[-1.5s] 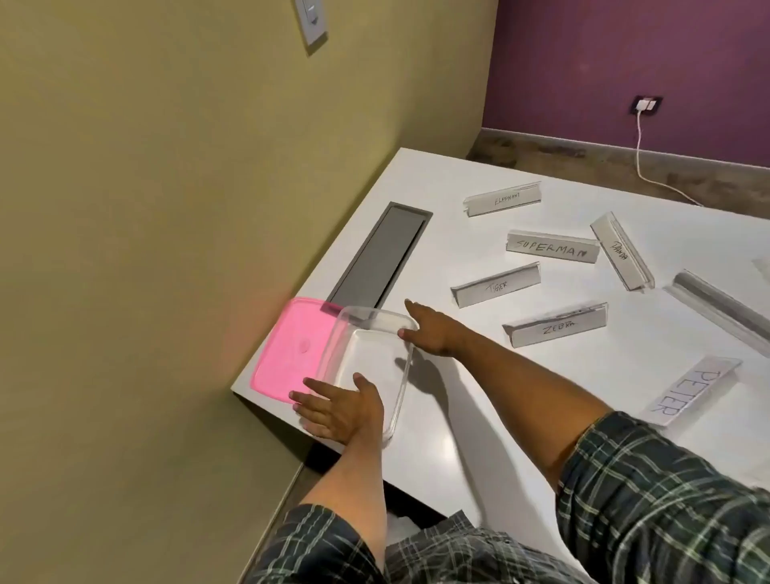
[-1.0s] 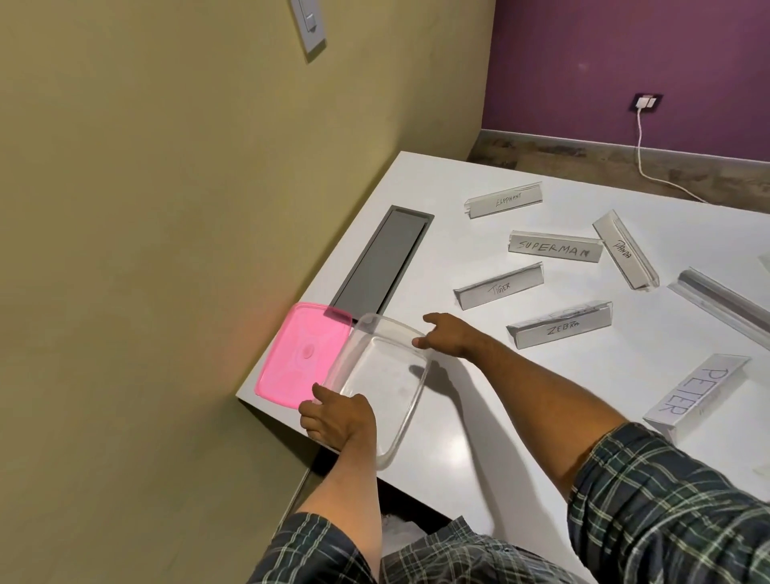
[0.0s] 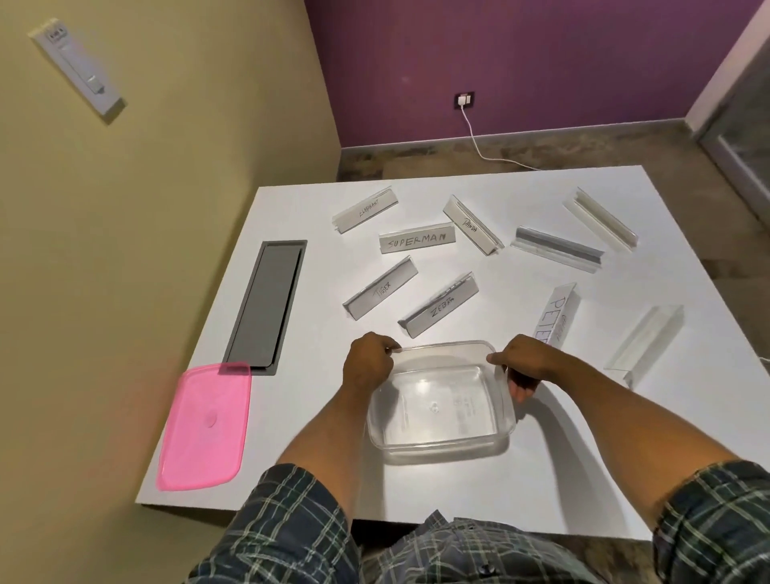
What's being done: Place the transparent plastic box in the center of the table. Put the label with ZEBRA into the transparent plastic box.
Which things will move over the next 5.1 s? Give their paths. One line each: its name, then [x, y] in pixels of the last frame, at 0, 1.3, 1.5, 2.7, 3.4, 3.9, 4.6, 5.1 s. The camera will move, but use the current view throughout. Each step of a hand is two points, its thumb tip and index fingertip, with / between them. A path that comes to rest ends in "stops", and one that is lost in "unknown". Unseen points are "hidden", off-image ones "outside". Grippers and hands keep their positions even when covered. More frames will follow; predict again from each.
transparent plastic box: [440, 399] [457, 403] stops
ZEBRA name label: [439, 306] [439, 306] [439, 306] [451, 309] [468, 377] [459, 391] [447, 386] [449, 382]
left hand: [379, 355]/[399, 351] [420, 328]/[415, 335] [415, 319]/[399, 314] [401, 317]/[409, 306] [414, 377]/[415, 368] [391, 403]/[386, 386] [384, 366]/[392, 366] [428, 380]/[423, 373]
right hand: [495, 362]/[512, 382] [501, 321]/[509, 333] [476, 309]/[487, 297] [498, 319]/[493, 294] [521, 394]/[526, 364] [510, 407]/[519, 376] [501, 409]/[500, 384] [494, 380]/[481, 370]

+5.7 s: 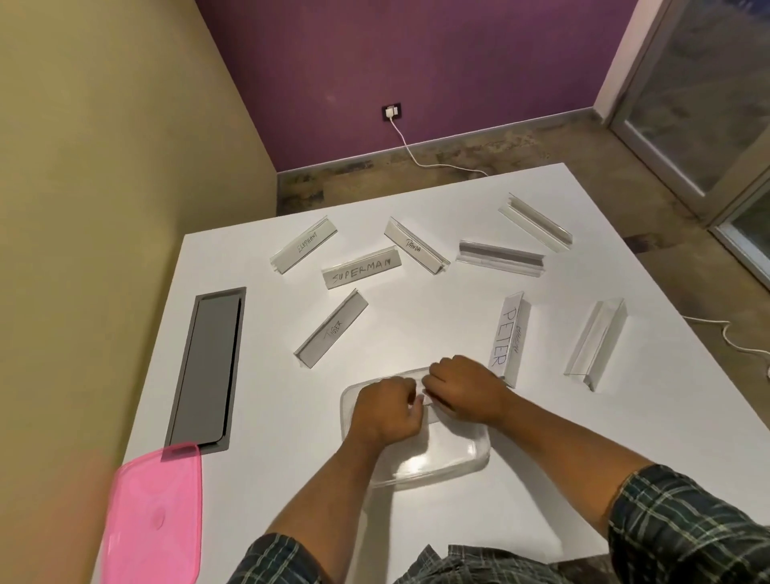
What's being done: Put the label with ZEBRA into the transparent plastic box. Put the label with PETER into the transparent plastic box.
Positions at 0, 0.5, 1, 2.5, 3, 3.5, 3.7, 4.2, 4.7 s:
PETER / ALPHA name label: [509, 338] [509, 338] [516, 324] [486, 356] [432, 425] [423, 437] [422, 441] stops
left hand: [420, 396]/[409, 403] [491, 356]/[487, 355] [526, 374]/[479, 361] [447, 366]/[428, 353] [387, 446]/[378, 424] [369, 434]/[371, 425] [369, 436]/[372, 430] [378, 443]/[378, 437] [319, 357]/[314, 365]
right hand: [436, 391]/[444, 391] [523, 318]/[530, 300] [512, 319]/[515, 292] [521, 378]/[524, 345] [469, 441]/[468, 403] [462, 448]/[463, 414] [467, 434]/[464, 418] [462, 427]/[461, 426] [377, 331]/[384, 327]

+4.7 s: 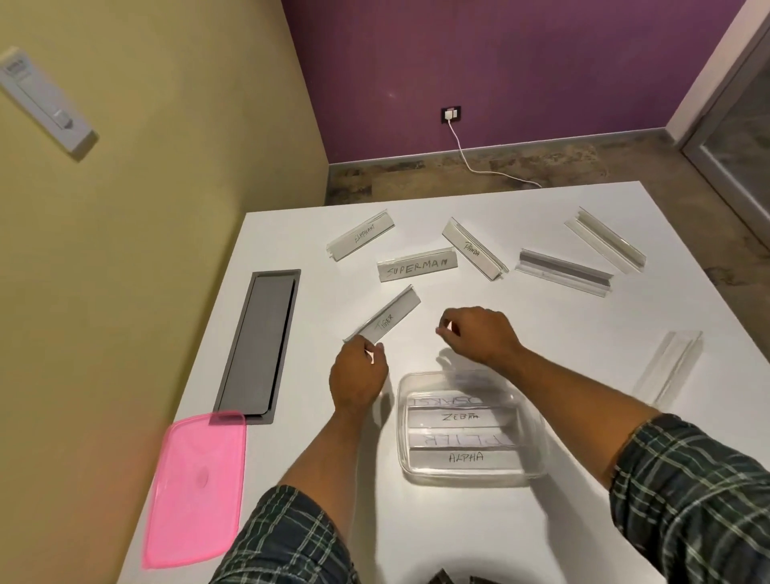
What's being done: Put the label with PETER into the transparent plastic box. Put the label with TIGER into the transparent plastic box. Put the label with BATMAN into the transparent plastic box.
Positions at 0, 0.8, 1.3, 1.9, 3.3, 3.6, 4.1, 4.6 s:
TIGER name label: [385, 318] [381, 321] [394, 333] [463, 349] [459, 416] [488, 416] [466, 411] [466, 411]
left hand: [377, 346]/[370, 353] [361, 351]/[347, 336] [360, 341]/[360, 343] [412, 321]/[400, 338] [436, 409]/[428, 410] [496, 393]/[479, 399] [623, 405]/[610, 397] [661, 426]/[618, 382]
right hand: [438, 328]/[444, 326] [409, 318]/[407, 275] [433, 332]/[428, 300] [496, 366]/[511, 337] [521, 442]/[507, 424] [506, 394]/[514, 393] [665, 343]/[667, 326] [702, 347]/[695, 316]

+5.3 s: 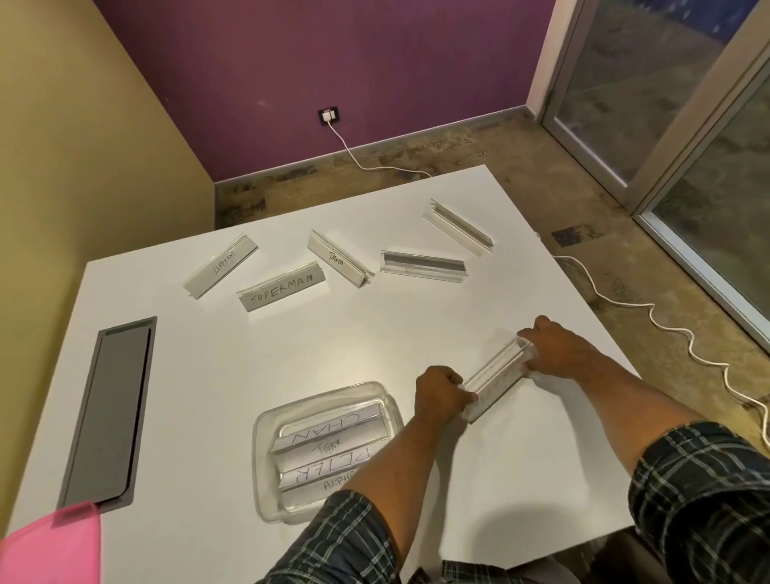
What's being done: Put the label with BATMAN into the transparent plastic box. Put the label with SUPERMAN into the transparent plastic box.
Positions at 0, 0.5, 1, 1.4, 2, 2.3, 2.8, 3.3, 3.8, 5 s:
BATMAN name label: [496, 378] [439, 381] [344, 449] [338, 467] [343, 478] [347, 481] [340, 483] stops
SUPERMAN name label: [280, 287] [280, 287] [280, 287] [280, 287] [280, 287] [280, 287] [280, 287] [280, 287] [281, 293] [319, 410]
left hand: [478, 404]/[465, 392] [410, 376]/[387, 382] [316, 462]/[299, 453] [301, 492]/[296, 470] [302, 487]/[303, 470] [316, 479]/[305, 469] [258, 337]/[257, 347] [254, 311]/[226, 299] [249, 312]/[243, 305] [266, 420]/[257, 416]
right hand: [521, 372]/[523, 342] [465, 396]/[467, 349] [380, 456]/[383, 408] [364, 479]/[360, 436] [370, 464]/[364, 445] [364, 468]/[366, 449] [322, 315]/[326, 300] [298, 305]/[322, 268] [301, 310]/[320, 263] [360, 408]/[350, 368]

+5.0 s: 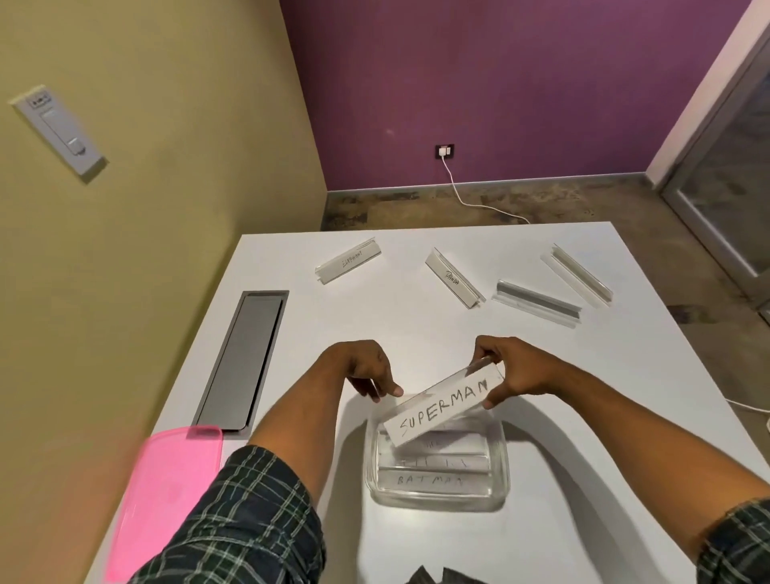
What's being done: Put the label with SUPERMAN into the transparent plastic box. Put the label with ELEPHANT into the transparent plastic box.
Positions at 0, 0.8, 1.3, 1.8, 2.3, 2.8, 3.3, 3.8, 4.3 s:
SUPERMAN name label: [442, 403] [431, 432] [432, 438] stops
ELEPHANT name label: [349, 260] [349, 260] [349, 260] [349, 260] [349, 260] [349, 260] [345, 267] [377, 325] [422, 368]
left hand: [399, 398]/[387, 393] [399, 406]/[397, 404] [403, 428]/[403, 427] [381, 344]/[369, 356] [336, 300]/[322, 289] [338, 282]/[309, 266] [332, 289]/[313, 276] [344, 334]/[329, 326] [379, 399]/[365, 390]
right hand: [490, 411]/[486, 372] [470, 431]/[448, 410] [468, 433]/[459, 421] [418, 338]/[421, 339] [377, 291]/[389, 272] [359, 264]/[381, 240] [365, 274]/[374, 244] [408, 339]/[408, 313] [462, 387]/[453, 358]

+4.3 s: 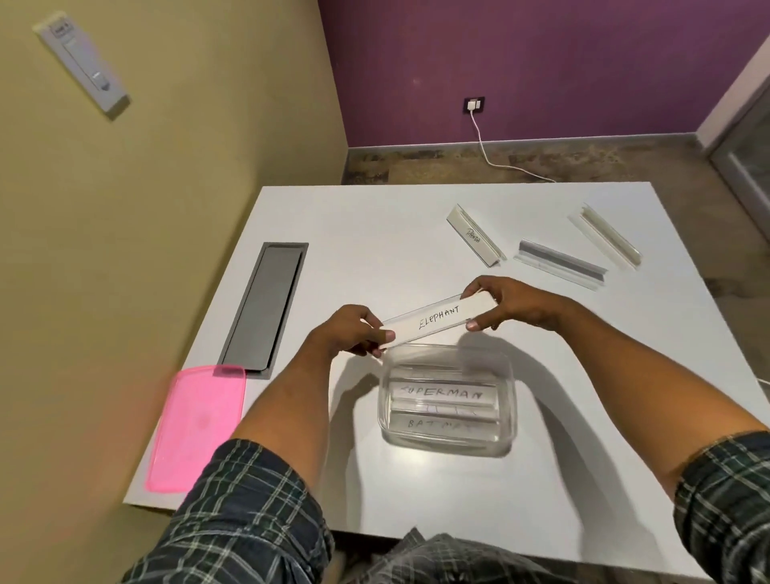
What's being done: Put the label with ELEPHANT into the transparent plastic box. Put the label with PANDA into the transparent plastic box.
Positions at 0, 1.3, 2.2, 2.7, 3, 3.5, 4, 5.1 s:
ELEPHANT name label: [438, 318] [443, 424] [450, 419] [450, 419] [450, 419] [450, 419] [450, 419] hidden
PANDA name label: [476, 235] [476, 235] [476, 235] [476, 235] [477, 235] [473, 252] [459, 288] [445, 413]
left hand: [395, 345]/[381, 337] [412, 413]/[415, 398] [444, 277]/[434, 278] [463, 231]/[454, 217] [463, 225]/[449, 200] [441, 225]/[446, 226] [407, 277]/[412, 278] [415, 419]/[412, 401]
right hand: [476, 337]/[469, 310] [474, 417]/[465, 401] [503, 295]/[505, 292] [492, 276]/[507, 261] [491, 267]/[504, 251] [497, 266]/[506, 254] [495, 301]/[501, 276] [485, 426]/[470, 393]

